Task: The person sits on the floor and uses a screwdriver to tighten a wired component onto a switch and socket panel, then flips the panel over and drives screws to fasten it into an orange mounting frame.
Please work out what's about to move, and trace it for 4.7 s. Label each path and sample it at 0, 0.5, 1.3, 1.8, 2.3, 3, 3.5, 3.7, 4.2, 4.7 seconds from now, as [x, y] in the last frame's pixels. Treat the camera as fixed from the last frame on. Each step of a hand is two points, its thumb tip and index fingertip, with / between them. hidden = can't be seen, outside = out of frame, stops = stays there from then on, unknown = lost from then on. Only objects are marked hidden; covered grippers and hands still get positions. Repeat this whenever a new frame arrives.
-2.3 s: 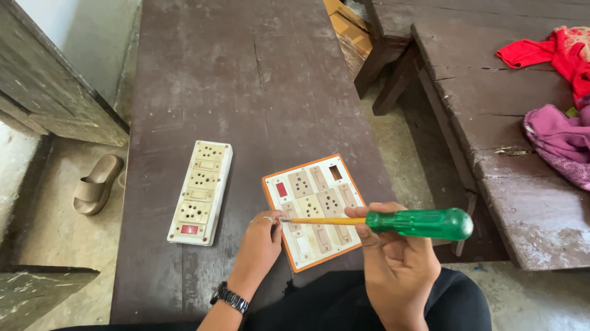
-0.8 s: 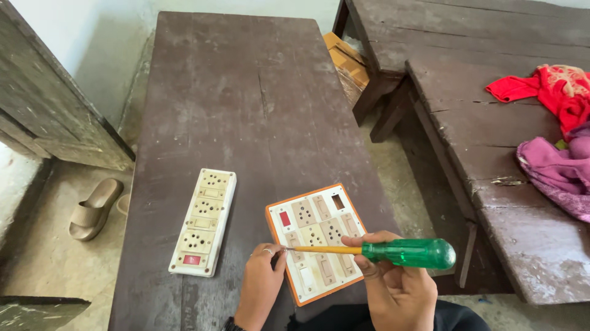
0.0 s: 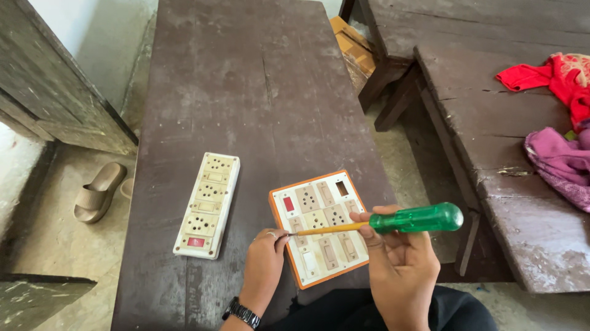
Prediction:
green-handled screwdriver: [385, 223] [383, 228] [359, 206] [321, 201] [324, 196] [335, 199] [329, 213] [324, 208] [320, 204] [324, 209]
left hand: [285, 237]/[284, 234] [286, 237]/[286, 235] [289, 240]/[286, 224] [298, 228]/[297, 218] [313, 232]/[301, 217] [310, 232]/[305, 214] [317, 237]/[301, 222] [315, 231]/[302, 219] [298, 227]/[301, 217] [304, 233]/[300, 223]
right hand: [367, 229]/[378, 211] [363, 233]/[376, 214] [341, 214]/[357, 197] [299, 218]/[316, 178] [308, 215]/[315, 193] [320, 206]/[333, 179] [319, 222]/[321, 191] [308, 228]/[318, 205] [318, 226]/[321, 190] [310, 228]/[333, 200]

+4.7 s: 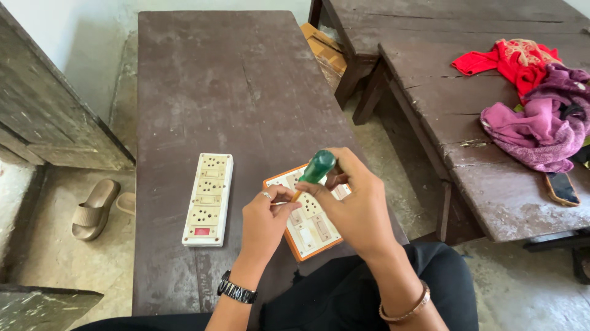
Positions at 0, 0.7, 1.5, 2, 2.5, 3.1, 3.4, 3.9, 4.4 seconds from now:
green-handled screwdriver: [311, 176] [308, 176] [316, 180] [315, 180] [315, 180] [316, 181] [322, 183] [315, 178] [314, 182]
right hand: [301, 186]/[316, 162] [297, 186]/[314, 175] [301, 188]/[306, 175] [300, 188]/[307, 175] [301, 189]/[307, 176] [301, 188]/[305, 176] [303, 187]/[324, 182] [305, 187]/[311, 173] [291, 191]/[310, 173]

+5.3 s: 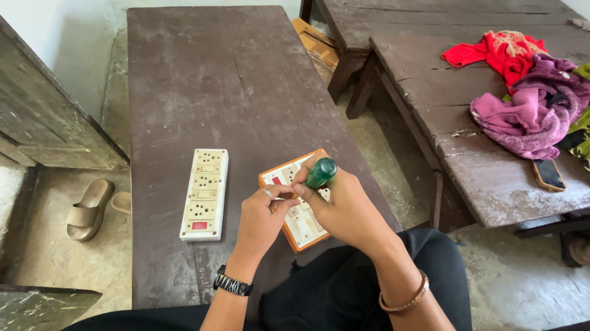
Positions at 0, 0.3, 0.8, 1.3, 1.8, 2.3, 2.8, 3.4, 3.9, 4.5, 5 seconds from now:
green-handled screwdriver: [314, 180] [314, 180] [315, 179] [311, 177] [302, 176] [311, 169] [309, 169] [308, 169] [303, 167] [301, 168] [293, 167]
right hand: [298, 188]/[300, 182] [296, 186]/[299, 182] [295, 186]/[300, 183] [293, 186]/[301, 178] [299, 189]/[297, 169] [303, 177]/[314, 165] [300, 176]/[310, 167] [300, 180]/[309, 166] [290, 179]/[312, 168] [291, 181]/[302, 169] [289, 182]/[293, 161]

